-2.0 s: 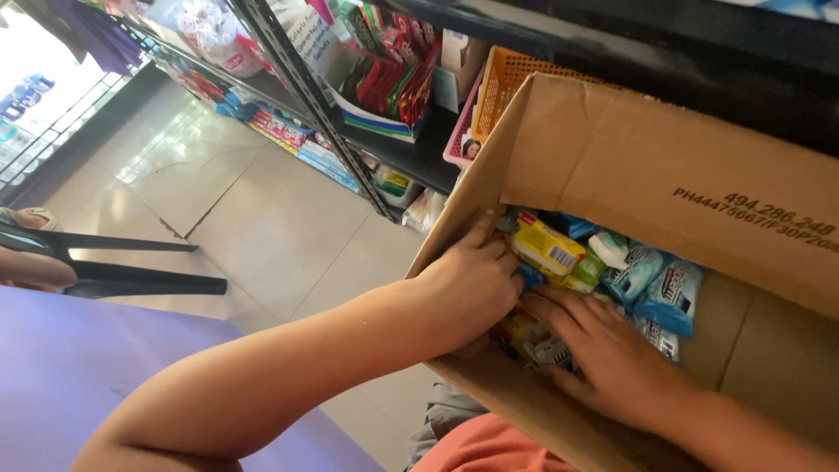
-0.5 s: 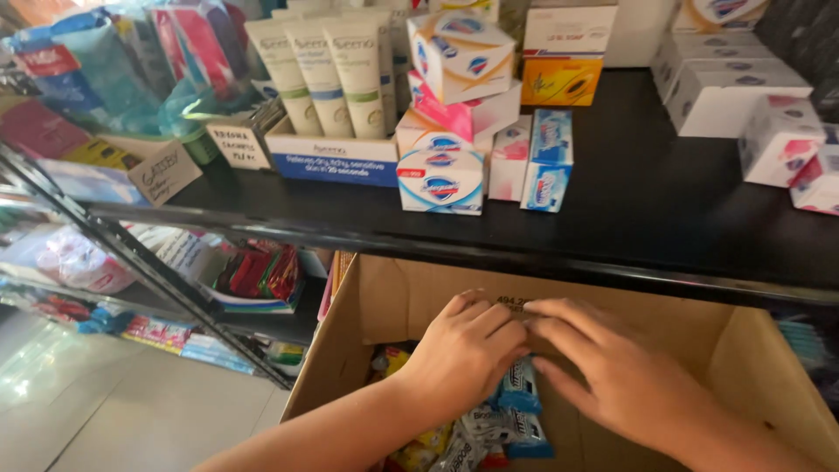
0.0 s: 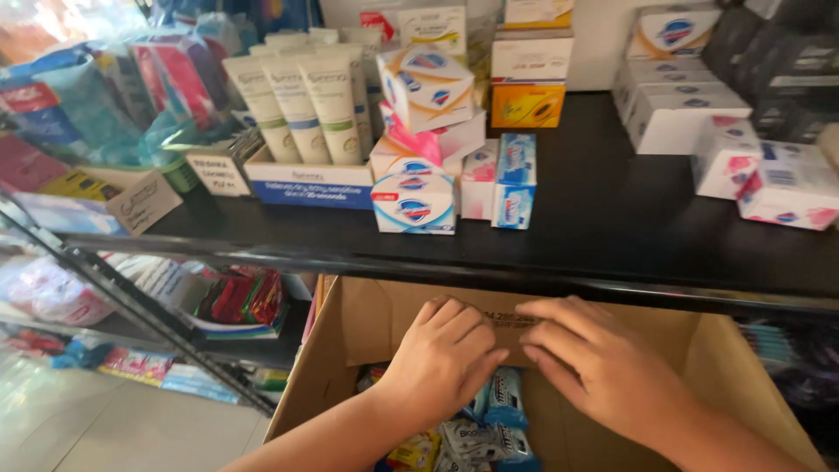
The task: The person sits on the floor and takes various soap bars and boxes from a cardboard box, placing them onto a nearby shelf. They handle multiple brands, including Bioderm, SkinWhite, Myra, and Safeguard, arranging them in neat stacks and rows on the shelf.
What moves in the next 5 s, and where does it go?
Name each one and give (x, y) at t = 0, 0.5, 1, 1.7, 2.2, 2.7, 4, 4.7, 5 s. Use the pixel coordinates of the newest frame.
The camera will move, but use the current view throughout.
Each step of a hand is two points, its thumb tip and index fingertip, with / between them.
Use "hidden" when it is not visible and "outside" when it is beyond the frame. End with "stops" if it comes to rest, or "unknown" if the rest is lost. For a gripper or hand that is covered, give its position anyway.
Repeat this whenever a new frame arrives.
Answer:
pink and white Safeguard soap box: (791, 186) (791, 186) (791, 186) (814, 162) (778, 166) (793, 161) outside (813, 151) (813, 151)
pink and white Safeguard soap box: (726, 157) (726, 157) (726, 157) (754, 146) (733, 132) (733, 135) (785, 162) (774, 156) (774, 156)
left hand: (499, 354)/(487, 348) (610, 312)/(622, 292) (770, 200)/(797, 156) (745, 187)/(774, 135) (742, 198)/(767, 141) (764, 186)/(775, 144) (774, 182)/(799, 134) (735, 211)/(744, 196) (672, 206)/(673, 197)
right hand: (533, 360)/(530, 340) (681, 247)/(693, 234) (792, 204)/outside (771, 218)/(807, 168) (766, 211)/outside (764, 224)/outside (800, 203)/outside (755, 209)/(771, 180) (691, 202)/(701, 176)

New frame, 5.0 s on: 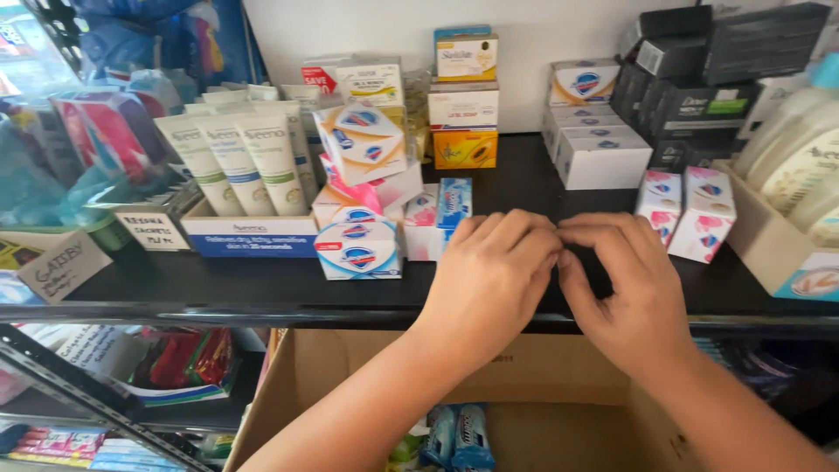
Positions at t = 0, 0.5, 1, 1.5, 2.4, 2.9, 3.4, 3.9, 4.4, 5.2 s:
blue Bioderm soap box: (455, 203) (455, 203) (453, 207) (485, 213) (492, 232) (505, 222) (504, 212) (502, 212) (501, 139) (504, 143)
left hand: (550, 261)/(549, 254) (446, 261)/(439, 235) (425, 251)/(426, 219) (474, 270)/(471, 233) (469, 254)/(452, 196) (462, 256)/(443, 184) (473, 263)/(460, 201) (504, 272)/(479, 197) (516, 215)/(505, 164) (508, 180)/(481, 158)
right hand: (570, 254)/(572, 232) (458, 215)/(463, 190) (443, 243)/(435, 201) (505, 228)/(493, 181) (509, 249)/(492, 191) (517, 231)/(523, 200) (515, 227)/(540, 194) (514, 214)/(528, 192) (526, 144)/(510, 121) (512, 139)/(501, 120)

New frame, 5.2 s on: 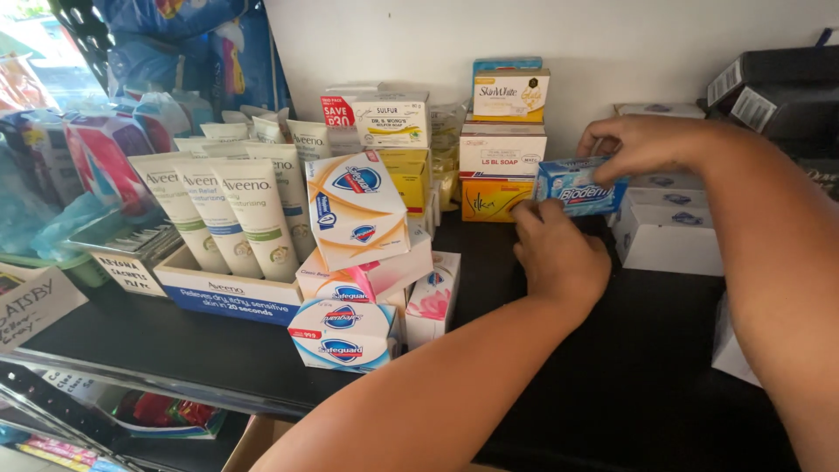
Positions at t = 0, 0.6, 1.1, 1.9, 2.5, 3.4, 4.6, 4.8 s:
blue Bioderm soap box: (581, 186) (591, 190) (593, 136) (586, 136) (583, 135) (573, 141) (573, 172) (574, 170)
left hand: (591, 238)/(558, 206) (577, 231)/(554, 201) (569, 220)/(546, 176) (582, 237)/(555, 181) (577, 236)/(551, 181) (580, 247)/(565, 196) (597, 268)/(583, 231) (597, 268)/(580, 234)
right hand: (595, 184)/(581, 159) (609, 190)/(598, 175) (619, 144)/(612, 121) (611, 155)/(620, 116) (606, 144)/(603, 111) (614, 140)/(583, 113) (597, 160)/(598, 145) (602, 165)/(600, 152)

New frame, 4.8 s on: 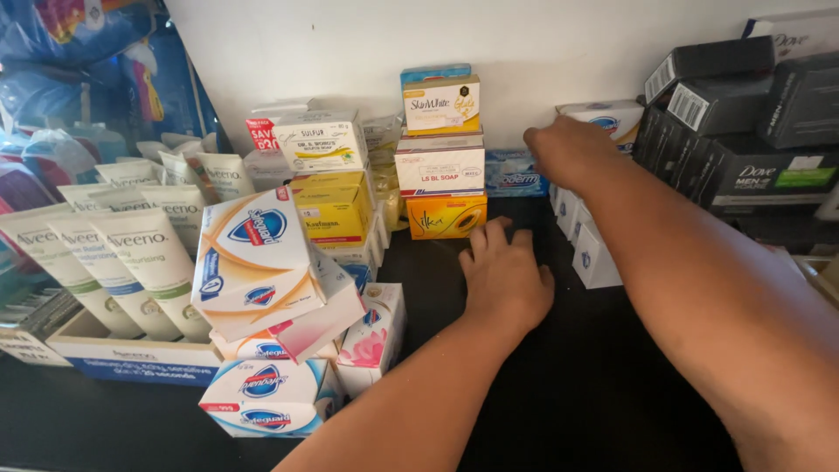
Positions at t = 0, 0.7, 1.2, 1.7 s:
left hand: (542, 273)/(523, 239) (544, 274)/(509, 221) (551, 288)/(534, 226) (476, 380)/(449, 286)
right hand: (541, 166)/(539, 153) (534, 181)/(532, 153) (508, 183)/(511, 144) (402, 223)/(410, 182)

